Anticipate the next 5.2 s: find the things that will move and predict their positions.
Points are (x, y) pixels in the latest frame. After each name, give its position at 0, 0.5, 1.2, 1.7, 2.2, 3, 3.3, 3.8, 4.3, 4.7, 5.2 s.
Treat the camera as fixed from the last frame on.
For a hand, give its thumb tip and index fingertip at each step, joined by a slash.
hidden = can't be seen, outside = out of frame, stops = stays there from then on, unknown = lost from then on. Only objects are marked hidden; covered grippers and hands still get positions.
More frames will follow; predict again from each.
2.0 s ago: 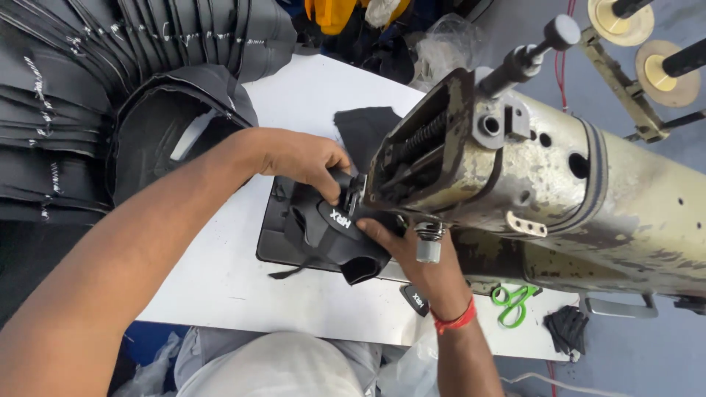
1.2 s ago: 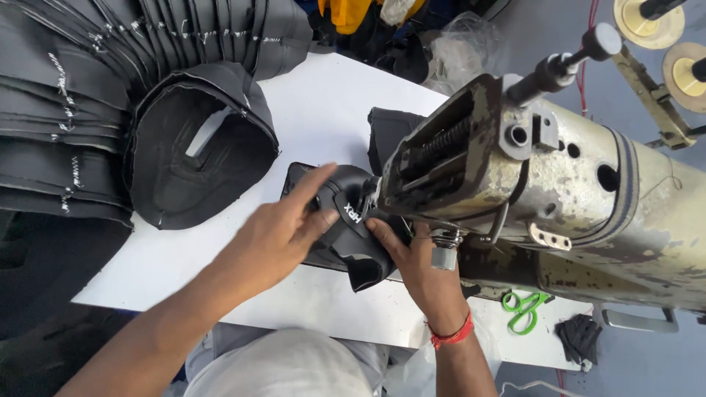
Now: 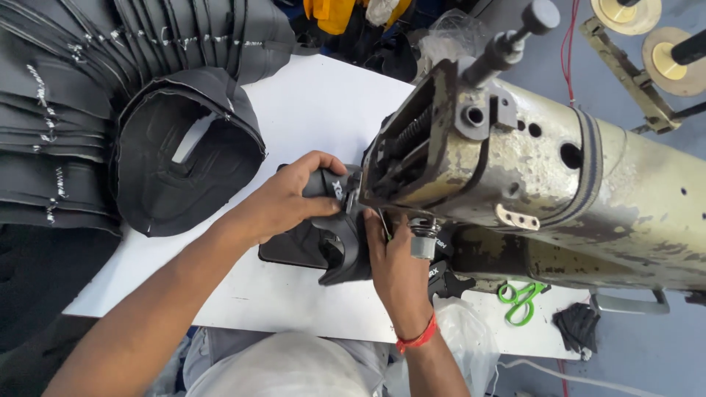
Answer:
black shoe upper with HRX heel label: (340, 221) (342, 209) (342, 209) (335, 213) (350, 231) (342, 220) (321, 208) (324, 216) (342, 226) (342, 226) (329, 238)
black shoe upper with HRX heel label: (352, 127) (352, 127) (352, 127) (352, 127) (295, 143) (285, 131) (272, 146) (286, 143) (322, 131) (335, 25) hidden
green-handled thread snips: (385, 226) hidden hidden hidden hidden (422, 307) (400, 296) (359, 276) (313, 253) (414, 263) (407, 243)
left hand: (338, 209)/(343, 178) (332, 207)/(322, 176) (329, 213)/(313, 178) (315, 147)/(313, 144) (320, 218)/(303, 223) (283, 177)/(260, 164) (268, 192)/(247, 187) (259, 220)/(261, 204) (249, 177)/(191, 143) (307, 241)/(322, 181) (340, 242)/(331, 210)
right hand: (378, 227)/(383, 211) (380, 194)/(377, 182) (389, 197)/(386, 186) (393, 197)/(392, 186) (454, 230)/(447, 243) (401, 302)/(423, 289) (304, 225)/(335, 220) (297, 209)/(318, 207) (272, 257)/(309, 232) (399, 254)/(394, 245) (390, 226)/(376, 219)

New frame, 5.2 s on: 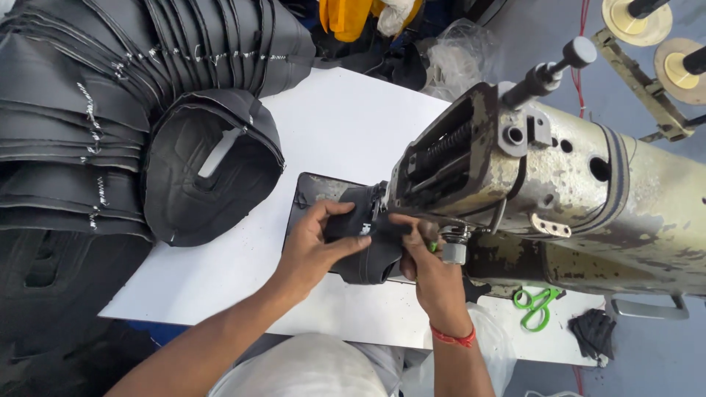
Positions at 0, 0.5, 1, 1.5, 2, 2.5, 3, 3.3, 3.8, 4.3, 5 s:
green-handled thread snips: (430, 244) (414, 233) (417, 235) (407, 228) (415, 238) (416, 238) (420, 240) (421, 267) (427, 238) (428, 240) (428, 282)
left hand: (366, 242)/(355, 212) (357, 229)/(351, 208) (357, 225)/(352, 206) (362, 230)/(352, 203) (359, 238)/(351, 203) (351, 237)/(344, 198) (355, 224)/(364, 227) (360, 229)/(357, 231) stops
right hand: (413, 227)/(399, 221) (383, 238)/(390, 242) (386, 239)/(391, 238) (378, 234)/(386, 233) (383, 236)/(393, 230) (388, 233)/(388, 232) (391, 235)/(393, 233) (419, 227)/(406, 225) (399, 234)/(400, 217) (399, 232)/(399, 218) (415, 227)/(408, 226)

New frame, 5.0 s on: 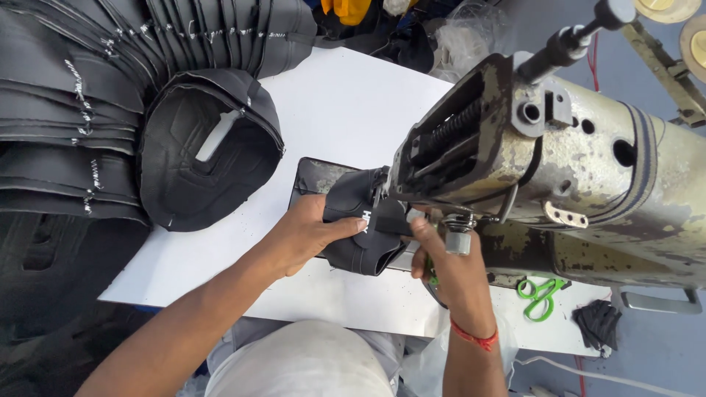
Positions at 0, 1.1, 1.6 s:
black shoe upper with HRX heel label: (362, 223) (363, 209) (364, 202)
green-handled thread snips: (434, 276) (428, 221) (427, 241)
left hand: (364, 225)/(362, 223) (367, 211)/(368, 197) (366, 210)/(368, 193)
right hand: (421, 219)/(414, 217) (400, 209)/(395, 218) (399, 228)/(404, 222)

